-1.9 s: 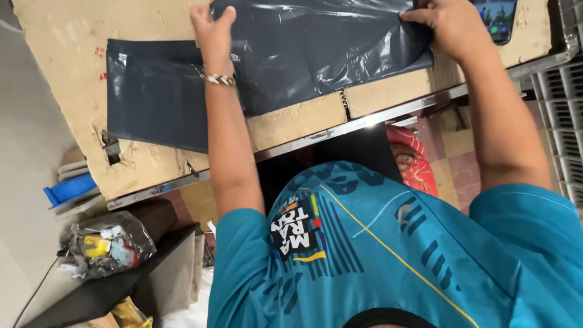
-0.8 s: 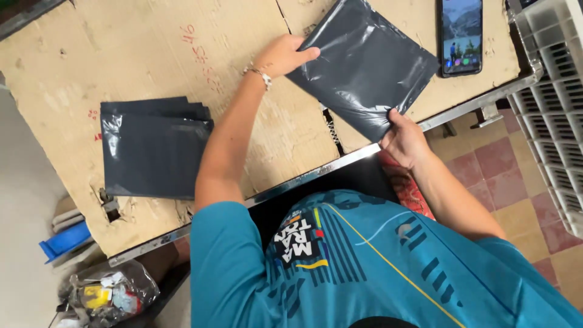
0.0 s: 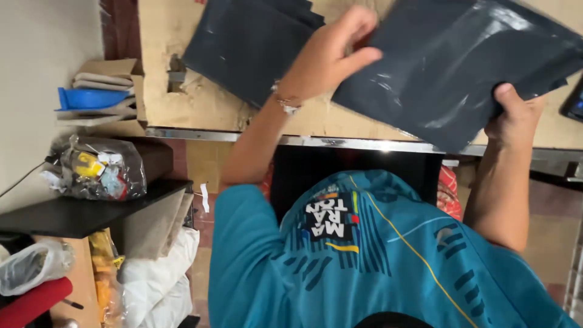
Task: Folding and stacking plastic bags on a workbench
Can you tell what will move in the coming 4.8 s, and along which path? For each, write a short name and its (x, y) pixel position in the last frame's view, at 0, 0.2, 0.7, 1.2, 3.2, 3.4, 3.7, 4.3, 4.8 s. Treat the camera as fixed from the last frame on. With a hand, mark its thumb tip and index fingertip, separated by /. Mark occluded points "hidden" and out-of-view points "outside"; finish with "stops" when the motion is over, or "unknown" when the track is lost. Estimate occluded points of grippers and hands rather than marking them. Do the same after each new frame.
dark gray plastic bag: (460, 68) (312, 66) (243, 39) (272, 32) outside outside outside stops
dark gray plastic bag: (251, 46) (251, 46) (251, 46) (316, 42) hidden hidden hidden hidden hidden
left hand: (378, 51)/(371, 34) (256, 15)/(252, 17) (217, 8)/outside (234, 6)/outside (436, 103)/(435, 90) (430, 105)/(426, 91) (443, 104)/(442, 92) (442, 101)/(439, 88) (372, 23)/(366, 17)
right hand: (502, 85)/(519, 56) (373, 61)/(378, 46) (270, 94)/(268, 63) (269, 123)/(258, 92) outside outside outside unknown

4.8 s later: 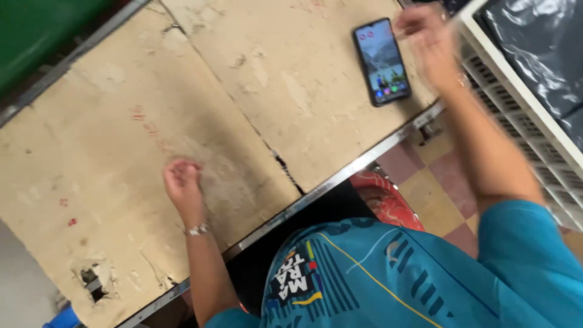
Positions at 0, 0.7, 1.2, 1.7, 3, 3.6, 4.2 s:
dark gray plastic bag: hidden hidden outside (95, 275) (95, 202) (87, 205) (135, 237)
dark gray plastic bag: hidden hidden outside (283, 31) stops
left hand: (189, 164)/(183, 163) (24, 107)/(53, 95) (9, 146)/(33, 136) outside (122, 218)/(88, 220) (49, 217)/(87, 181) (69, 257)/(62, 245)
right hand: (415, 36)/(403, 24) outside (198, 18)/(202, 24) (184, 252)/(176, 239) (172, 131)/(158, 104) (92, 111)/(99, 105) (216, 189)/(203, 190)

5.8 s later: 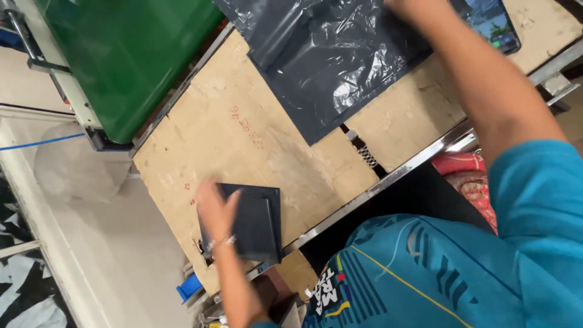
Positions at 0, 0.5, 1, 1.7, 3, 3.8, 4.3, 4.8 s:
dark gray plastic bag: (244, 221) (230, 222) stops
dark gray plastic bag: hidden (340, 38) (332, 65) (365, 192) (319, 93) (326, 124) stops
left hand: (241, 193)/(218, 180) (304, 102)/(305, 95) (264, 138)/(266, 127) (280, 318)/(287, 305) (238, 96)/(267, 77) (310, 201)/(292, 181) (306, 195)/(291, 176) (303, 189)/(300, 177)

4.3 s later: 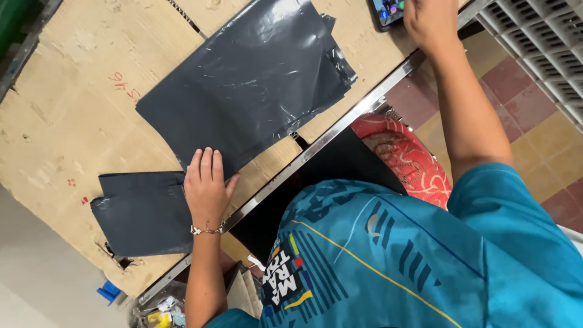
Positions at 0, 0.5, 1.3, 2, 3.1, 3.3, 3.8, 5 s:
dark gray plastic bag: (144, 214) (144, 214) (144, 214) (144, 214) (144, 214) (144, 214) (176, 207) (269, 47)
dark gray plastic bag: (246, 87) (246, 87) (257, 85) (310, 74) (331, 84) (315, 116) (249, 135) (278, 53)
left hand: (239, 172)/(217, 153) (234, 165)/(229, 153) (238, 170)/(237, 171) (241, 82)/(250, 76) (269, 82)/(263, 77) (244, 156)/(231, 157) (125, 212)/(115, 215) (250, 122)/(231, 120)
right hand: (418, 1)/(425, 11) (440, 8)/(444, 11) (305, 144)/(290, 113) (345, 97)/(335, 103) (341, 79)/(338, 14) (334, 83)/(329, 68) (247, 131)/(238, 116) (333, 87)/(336, 77)

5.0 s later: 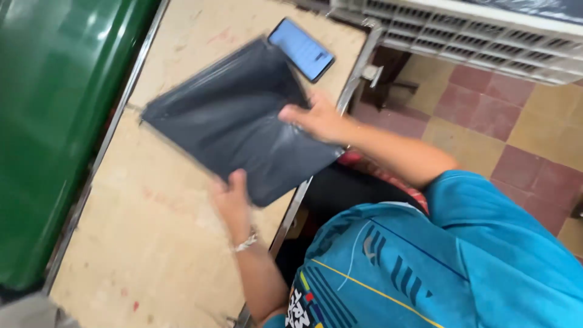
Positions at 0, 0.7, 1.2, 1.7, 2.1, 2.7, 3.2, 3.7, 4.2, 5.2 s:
dark gray plastic bag: (232, 114) outside hidden hidden hidden hidden hidden hidden hidden hidden
dark gray plastic bag: (246, 118) (390, 41) outside outside outside hidden hidden hidden hidden hidden
left hand: (241, 172)/(228, 179) (312, 153)/(313, 148) (240, 183)/(237, 177) (194, 204)/(192, 204) (195, 205)/(192, 204) (190, 207)/(188, 206) (192, 206)/(188, 207) (204, 206)/(198, 205) (200, 204)/(195, 204) (72, 217)/(88, 204)

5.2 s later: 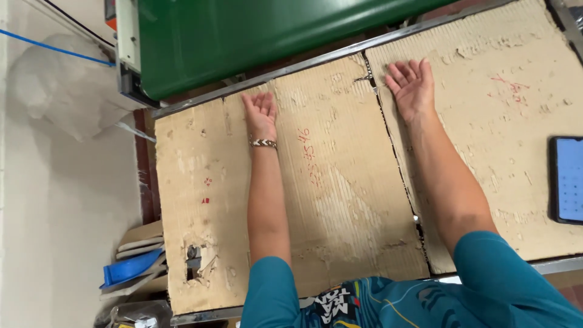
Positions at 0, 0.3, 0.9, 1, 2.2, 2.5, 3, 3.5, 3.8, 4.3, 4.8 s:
dark gray plastic bag: hidden (188, 23) (236, 109) (237, 145) (270, 195) (266, 206) (272, 193) (271, 227) (277, 243) (297, 256) (309, 229)
dark gray plastic bag: hidden hidden (442, 83) (427, 144) stops
left hand: (241, 94)/(256, 95) (224, 89)/(239, 83) (218, 177)/(226, 164) (216, 231)/(221, 214) (223, 260)/(215, 280) (226, 274)/(222, 283) (306, 213)/(282, 187) (168, 212)/(216, 190) (183, 246)/(189, 227) (287, 323)/(278, 320) (253, 245)/(250, 236)
right hand: (428, 59)/(410, 60) (422, 37)/(403, 43) (377, 155)/(373, 150) (352, 192)/(358, 165) (342, 195)/(360, 168) (357, 215)/(364, 188) (297, 112)/(299, 90) (310, 186)/(307, 183) (348, 240)/(333, 234) (286, 306)/(281, 290) (332, 268)/(327, 262)

